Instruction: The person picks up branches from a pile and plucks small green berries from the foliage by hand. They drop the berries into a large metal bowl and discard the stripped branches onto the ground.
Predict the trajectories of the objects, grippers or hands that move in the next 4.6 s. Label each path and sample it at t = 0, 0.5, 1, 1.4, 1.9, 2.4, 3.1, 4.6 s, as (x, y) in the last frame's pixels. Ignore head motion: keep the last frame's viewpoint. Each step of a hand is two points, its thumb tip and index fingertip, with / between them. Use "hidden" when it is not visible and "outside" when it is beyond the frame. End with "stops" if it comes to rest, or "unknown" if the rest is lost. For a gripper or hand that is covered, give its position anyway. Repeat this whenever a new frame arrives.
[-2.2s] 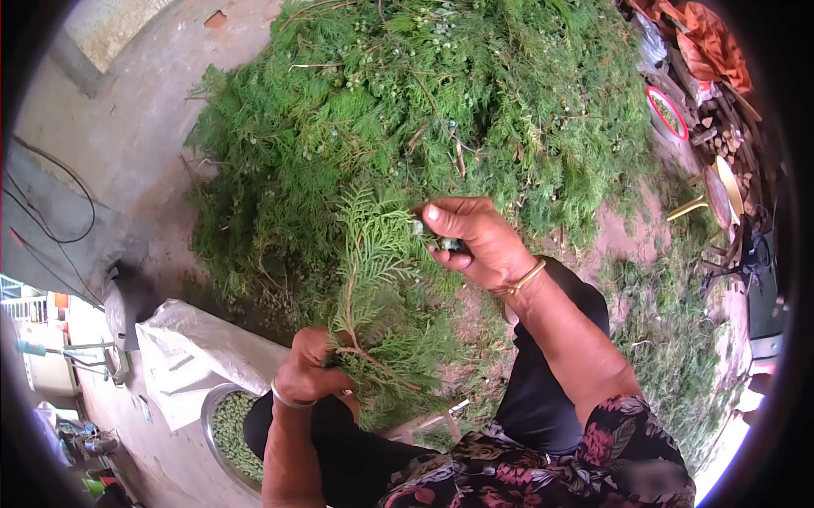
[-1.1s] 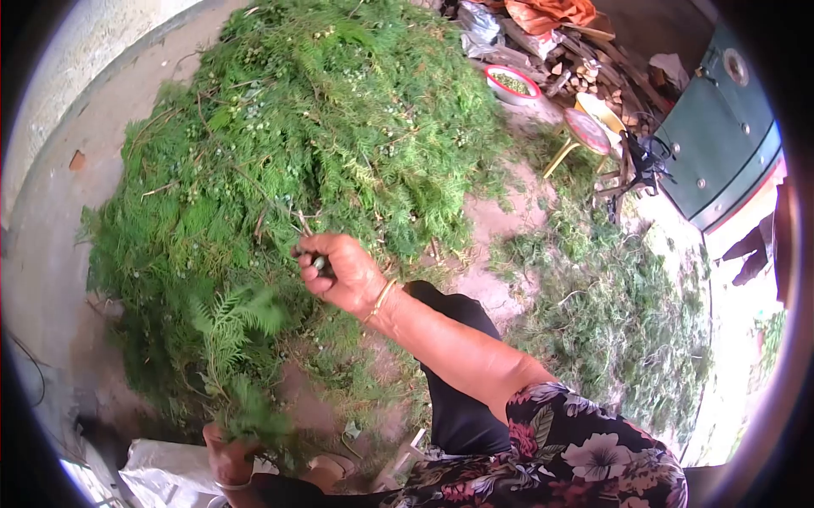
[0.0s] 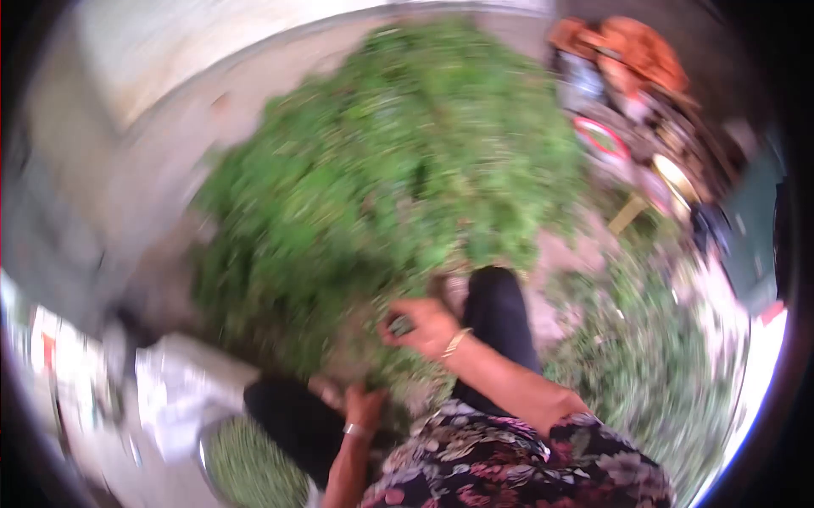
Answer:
forked cypress branch: (388, 400) (360, 390) (329, 376) (347, 374) (409, 339) (627, 341) hidden hidden
handful of green berries: (401, 326) (167, 472) hidden hidden hidden hidden hidden hidden
left hand: (383, 392)/(380, 381) (385, 359)/(382, 352) (327, 373)/(344, 366) (351, 385)/(366, 368) (320, 381)/(326, 379) (316, 380)/(321, 380) (381, 345)/(368, 341) (372, 341)/(371, 338)
right hand: (385, 326)/(388, 324) (141, 408)/(157, 424) (325, 398)/(336, 357) (374, 371)/(369, 365) (416, 322)/(420, 331) (642, 317)/(641, 319) (402, 242)/(399, 232) (395, 257)/(401, 243)

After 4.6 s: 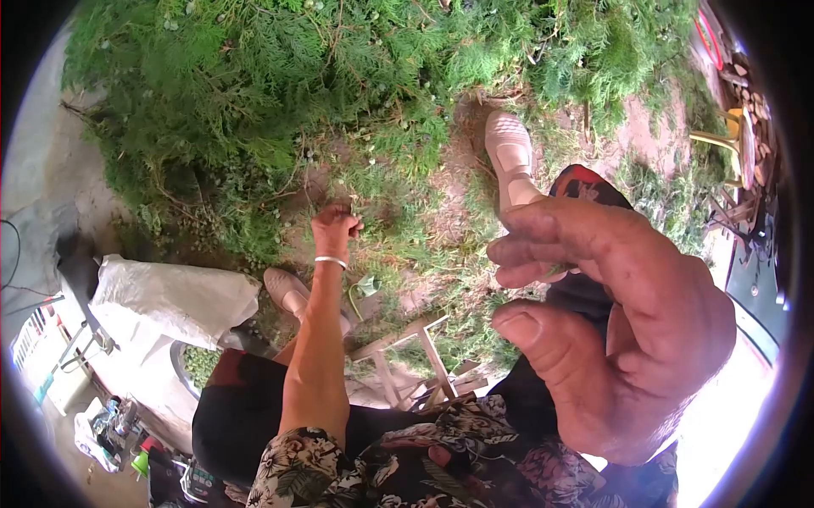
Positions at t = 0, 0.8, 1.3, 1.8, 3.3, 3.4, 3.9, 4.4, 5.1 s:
handful of green berries: hidden hidden (376, 191) (408, 355) (466, 414) (467, 422) (408, 341) (407, 328) (322, 282)
dry tan twig: hidden hidden (381, 159) (314, 332) (409, 396) (411, 389) (582, 242) hidden hidden
left hand: (353, 217)/(350, 210) (378, 151)/(361, 137) (376, 173)/(374, 161) (350, 327)/(393, 254) (439, 422)/(486, 340) (481, 416)/(506, 341) (367, 310)/(408, 280) (383, 292)/(413, 249) (306, 252)/(324, 247)
right hand: (490, 303)/(526, 201) (572, 275)/(609, 176) (593, 266)/(602, 189) (492, 356)/(452, 287) (546, 386)/(495, 359) (541, 388)/(485, 343) (617, 281)/(583, 264) (444, 340)/(480, 311) (516, 346)/(527, 322)

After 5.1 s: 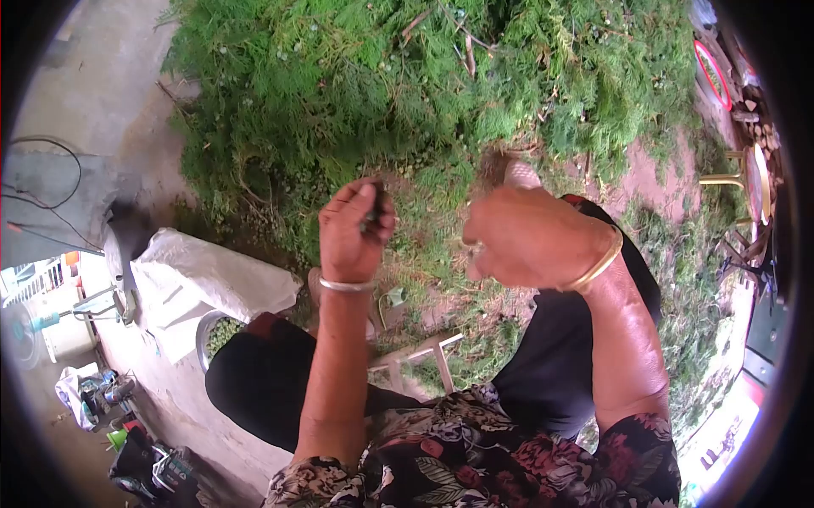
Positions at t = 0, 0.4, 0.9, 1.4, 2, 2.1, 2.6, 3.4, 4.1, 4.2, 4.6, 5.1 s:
handful of green berries: (374, 213) (384, 247) (385, 239) (406, 272) (418, 256) (420, 254) (432, 239) (409, 192) (416, 214) (414, 211) (411, 193) (396, 199)
left hand: (369, 191)/(380, 193) (392, 240)/(392, 243) (392, 240)/(388, 240) (414, 262)/(413, 261) (490, 321)/(488, 320) (492, 320)/(489, 319) (441, 229)/(440, 230) (409, 177)/(409, 177) (418, 200)/(418, 200) (417, 197)/(416, 197) (418, 191)/(412, 191) (398, 185)/(398, 183)
right hand: (485, 247)/(491, 233) (486, 255)/(482, 214) (493, 241)/(482, 189) (490, 237)/(480, 194) (504, 239)/(491, 174) (504, 235)/(488, 165) (499, 261)/(484, 197) (476, 269)/(468, 202) (477, 238)/(468, 208) (477, 241)/(469, 212) (480, 230)/(469, 195) (471, 251)/(461, 196)

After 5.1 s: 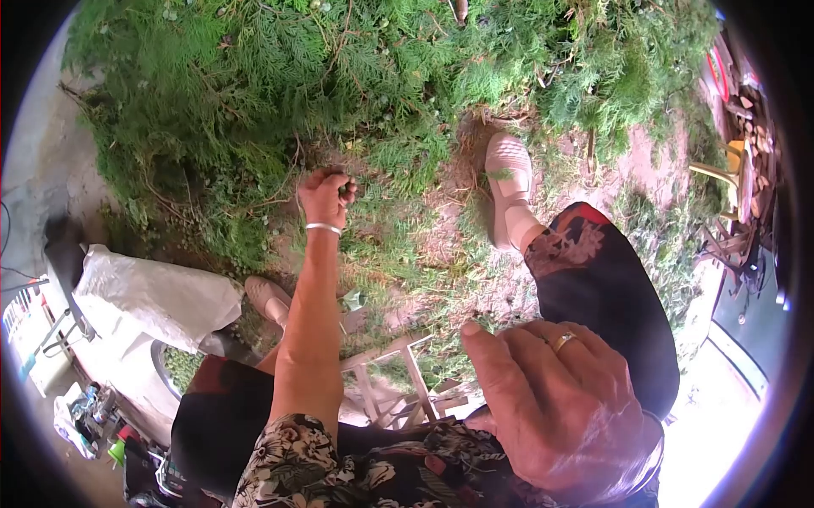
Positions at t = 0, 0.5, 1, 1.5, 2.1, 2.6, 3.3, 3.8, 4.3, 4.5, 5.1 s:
handful of green berries: (343, 190) (340, 189) (384, 126) (357, 178) (372, 241) (417, 264) (449, 298) (482, 334) (434, 263) (378, 227) (334, 236)
tiny green sprig: hidden hidden hidden hidden hidden (417, 227) (546, 320) hidden hidden hidden hidden
left hand: (344, 171)/(345, 168) (340, 172)/(341, 171) (394, 125)/(393, 125) (362, 160)/(362, 159) (372, 226)/(369, 225) (421, 242)/(428, 236) (570, 336)/(568, 327) (484, 312)/(502, 242) (438, 238)/(443, 237) (385, 214)/(384, 217) (338, 216)/(338, 214)
right hand: (481, 400)/(478, 327) (493, 361)/(497, 313) (509, 379)/(479, 329) (486, 412)/(490, 341) (511, 406)/(516, 332) (544, 352)/(543, 291) (613, 333)/(608, 329) (552, 320)/(544, 294) (536, 321)/(551, 321) (533, 330)/(548, 314) (502, 351)/(518, 284)

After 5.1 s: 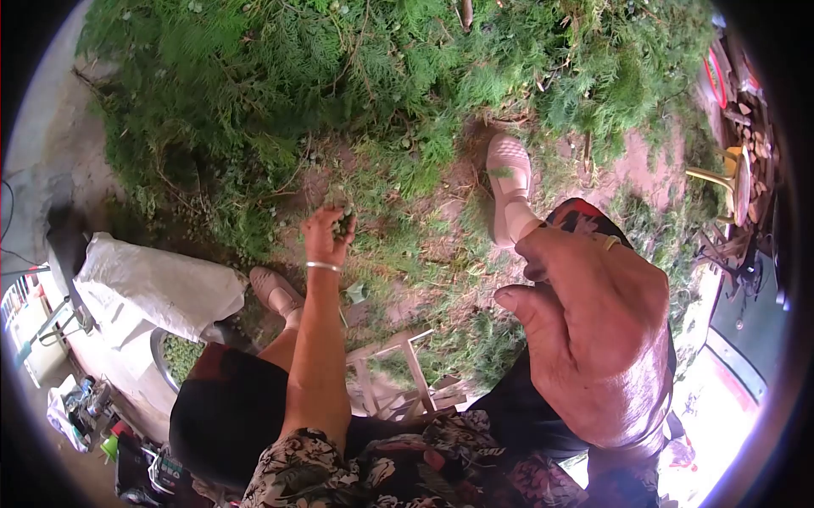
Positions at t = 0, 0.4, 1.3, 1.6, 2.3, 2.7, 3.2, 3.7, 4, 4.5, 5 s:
handful of green berries: (341, 226) (396, 190) (344, 206) (364, 217) (380, 196) (389, 185) (414, 350) outside outside hidden hidden
small cypress sprig: hidden hidden hidden hidden (437, 133) (415, 179) (438, 211) hidden hidden hidden hidden
left hand: (346, 207)/(346, 205) (399, 187)/(393, 184) (343, 191)/(344, 190) (356, 202)/(360, 192) (420, 148)/(419, 144) (403, 191)/(398, 175) (422, 350)/(429, 325) outside outside (191, 443)/(174, 435) (208, 419)/(200, 408)
right hand: (507, 294)/(518, 223) (525, 298)/(534, 238) (517, 302)/(541, 252) (532, 300)/(547, 243) (521, 330)/(538, 259) (563, 304)/(577, 290) (548, 264)/(561, 252) (293, 482)/(253, 438) outside (372, 467)/(371, 459) (423, 438)/(423, 428)

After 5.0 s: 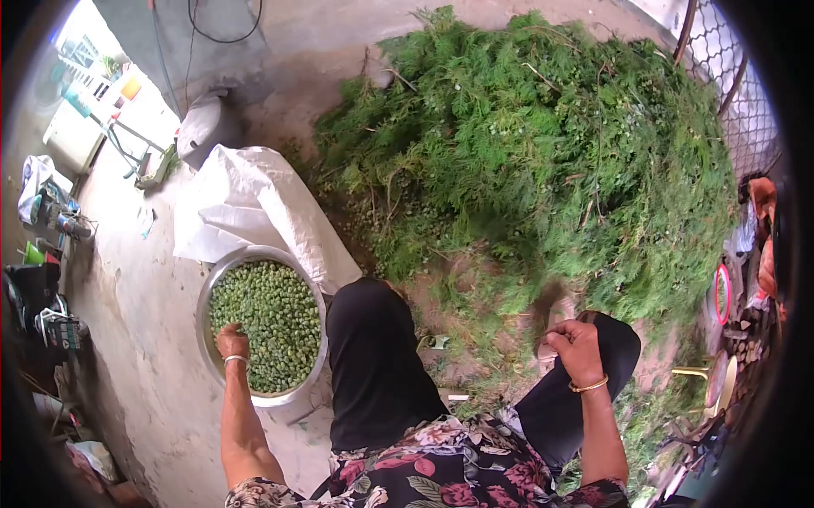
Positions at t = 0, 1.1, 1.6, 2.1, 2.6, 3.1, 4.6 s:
long feathery cypress branch: hidden (424, 170) (522, 240) (582, 311) (583, 426) (571, 451) (587, 391)
left hand: (241, 337)/(240, 325) (423, 210)/(418, 209) (500, 284)/(489, 281) (561, 372)/(569, 339) (525, 409)/(534, 391) (556, 463)/(591, 440) (546, 387)/(545, 382)
right hand: (550, 336)/(548, 336) (550, 304)/(554, 292) (527, 321)/(545, 294) (556, 336)/(552, 333) (634, 409)/(627, 405) (610, 424)/(631, 402) (596, 404)/(602, 390)

